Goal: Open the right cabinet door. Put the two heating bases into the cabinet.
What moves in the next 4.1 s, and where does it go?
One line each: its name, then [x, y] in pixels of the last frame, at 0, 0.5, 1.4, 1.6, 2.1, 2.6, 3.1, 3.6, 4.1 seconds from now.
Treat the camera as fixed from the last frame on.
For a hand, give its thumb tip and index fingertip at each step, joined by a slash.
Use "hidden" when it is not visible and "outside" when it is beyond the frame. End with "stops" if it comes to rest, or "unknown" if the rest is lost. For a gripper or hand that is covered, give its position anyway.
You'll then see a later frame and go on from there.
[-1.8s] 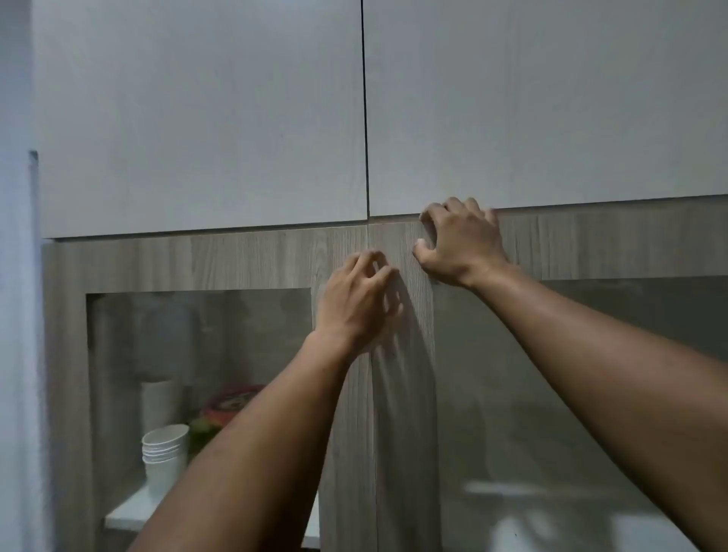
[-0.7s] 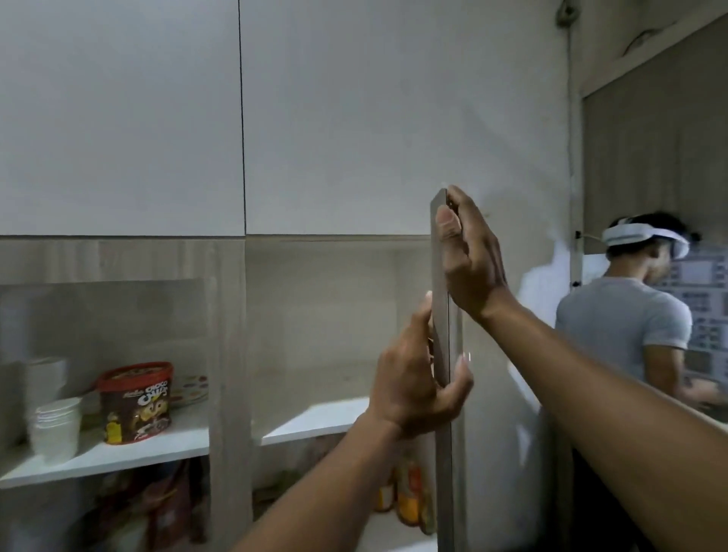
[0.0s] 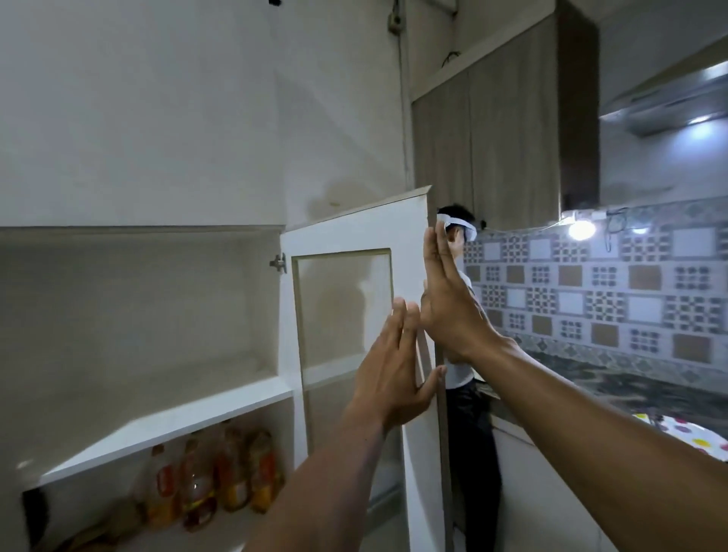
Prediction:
wood-framed glass cabinet door: [356, 393] [383, 372] [388, 392] stops
left hand: [445, 362]/[412, 301] [479, 350]/[473, 300] [398, 380]/[397, 333] [251, 416]/[255, 370] outside outside outside outside outside
right hand: [422, 292]/[434, 226] [476, 291]/[492, 247] [388, 329]/[386, 302] [277, 372]/[274, 347] outside outside outside outside outside

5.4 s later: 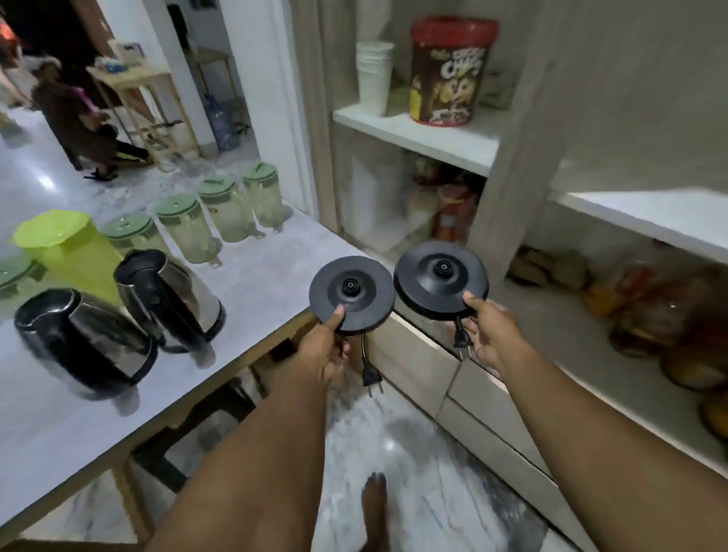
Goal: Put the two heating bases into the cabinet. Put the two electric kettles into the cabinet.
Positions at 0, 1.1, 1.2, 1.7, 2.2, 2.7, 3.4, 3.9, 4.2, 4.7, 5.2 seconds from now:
round black kettle heating base: [351, 294] outside outside outside outside outside outside stops
round black kettle heating base: [441, 279] outside outside outside outside outside outside stops
steel electric kettle with silver-rimmed lid: [88, 344] [88, 344] [88, 344] [88, 344] [88, 344] [88, 344] [88, 344] [88, 344] [88, 344] [89, 329] [94, 334]
left hand: [348, 306]/[349, 316] outside outside outside outside outside outside [483, 214]/[462, 224] [205, 265]/[196, 286] [103, 350]/[80, 363] [88, 347]/[78, 342]
right hand: [462, 298]/[462, 296] outside outside outside outside outside outside [558, 162]/[551, 162] [264, 214]/[266, 211] [154, 314]/[165, 308] [155, 295]/[157, 299]

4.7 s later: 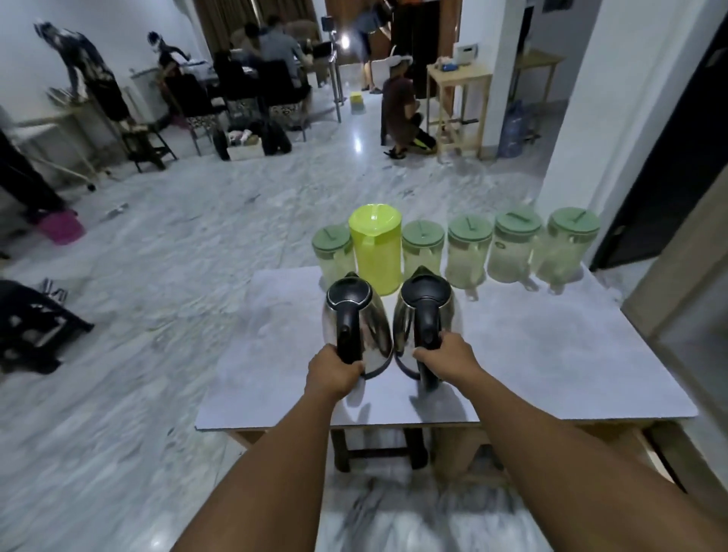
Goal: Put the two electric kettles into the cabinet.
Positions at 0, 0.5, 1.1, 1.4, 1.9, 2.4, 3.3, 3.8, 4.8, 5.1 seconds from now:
steel electric kettle with silver-rimmed lid: [357, 326] [358, 329] [541, 414] hidden hidden hidden hidden hidden hidden hidden
steel electric kettle with black lid: [427, 323] [426, 325] outside hidden hidden hidden hidden hidden hidden hidden
left hand: [365, 362]/[344, 358] [355, 350]/[350, 339] [528, 441]/[517, 420] unknown
right hand: [415, 352]/[423, 347] [424, 335]/[422, 338] outside unknown

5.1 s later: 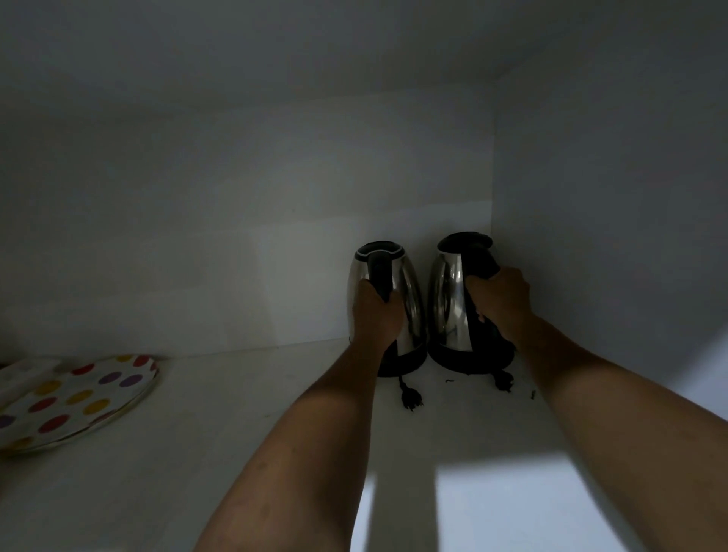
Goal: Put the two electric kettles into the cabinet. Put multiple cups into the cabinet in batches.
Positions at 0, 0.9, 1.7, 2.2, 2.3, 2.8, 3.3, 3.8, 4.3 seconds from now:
left hand: [393, 291]/[385, 290] [401, 292]/[385, 300] [345, 329]/[307, 301] unknown
right hand: [473, 279]/[478, 294] [474, 285]/[475, 296] [381, 301]/[399, 266] unknown

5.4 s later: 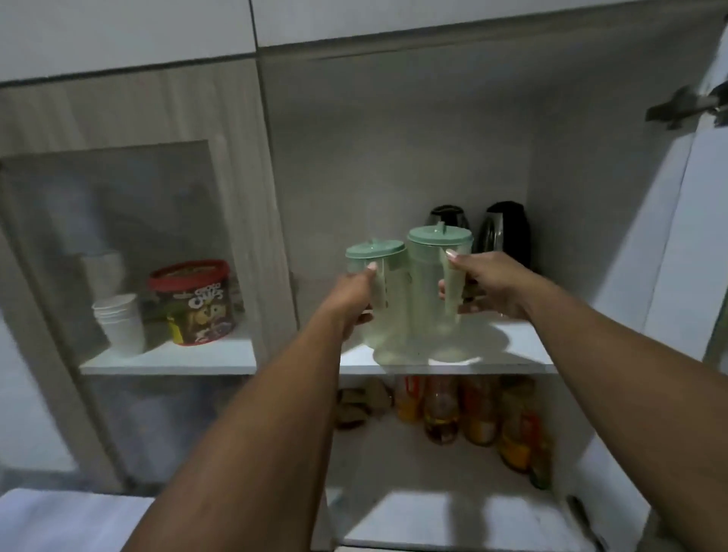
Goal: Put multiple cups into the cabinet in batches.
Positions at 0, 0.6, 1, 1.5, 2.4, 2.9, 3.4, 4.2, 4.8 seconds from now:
translucent pitcher cup with green lid: [439, 290] [405, 250] stops
translucent pitcher cup with green lid: [379, 298] [370, 257] [369, 251] stops
translucent pitcher cup with green lid: outside outside outside outside outside outside outside [203, 382] [420, 295]
translucent pitcher cup with green lid: outside outside outside outside outside outside outside [76, 444] [361, 306]
left hand: [373, 263]/[378, 281] [366, 253]/[368, 259] [367, 232]/[370, 253] [356, 253]/[352, 268] outside outside outside [93, 429]/[88, 427] [377, 286]/[362, 292]
right hand: [447, 252]/[443, 270] [407, 234]/[401, 245] [404, 233]/[408, 246] [377, 243]/[379, 248] outside outside outside [217, 384]/[212, 382] [427, 284]/[426, 288]

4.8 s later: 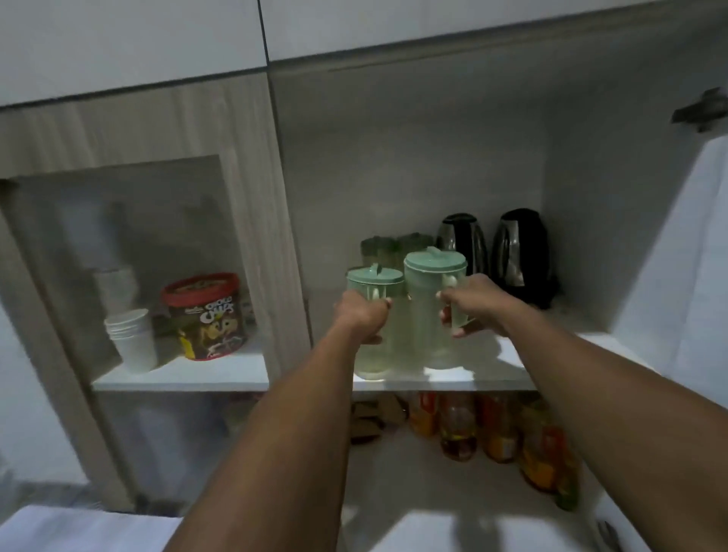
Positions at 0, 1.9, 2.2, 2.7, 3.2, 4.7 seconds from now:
translucent pitcher cup with green lid: [436, 307] [348, 259] [347, 261] [347, 261] hidden hidden
translucent pitcher cup with green lid: [375, 320] [338, 273] [337, 272] [334, 286] hidden hidden
left hand: [391, 299]/[376, 305] [345, 266]/[343, 280] [341, 264]/[326, 273] [330, 343]/[336, 355] outside outside
right hand: [442, 296]/[442, 300] [358, 261]/[353, 265] [362, 260]/[363, 271] [353, 289]/[346, 299] outside outside

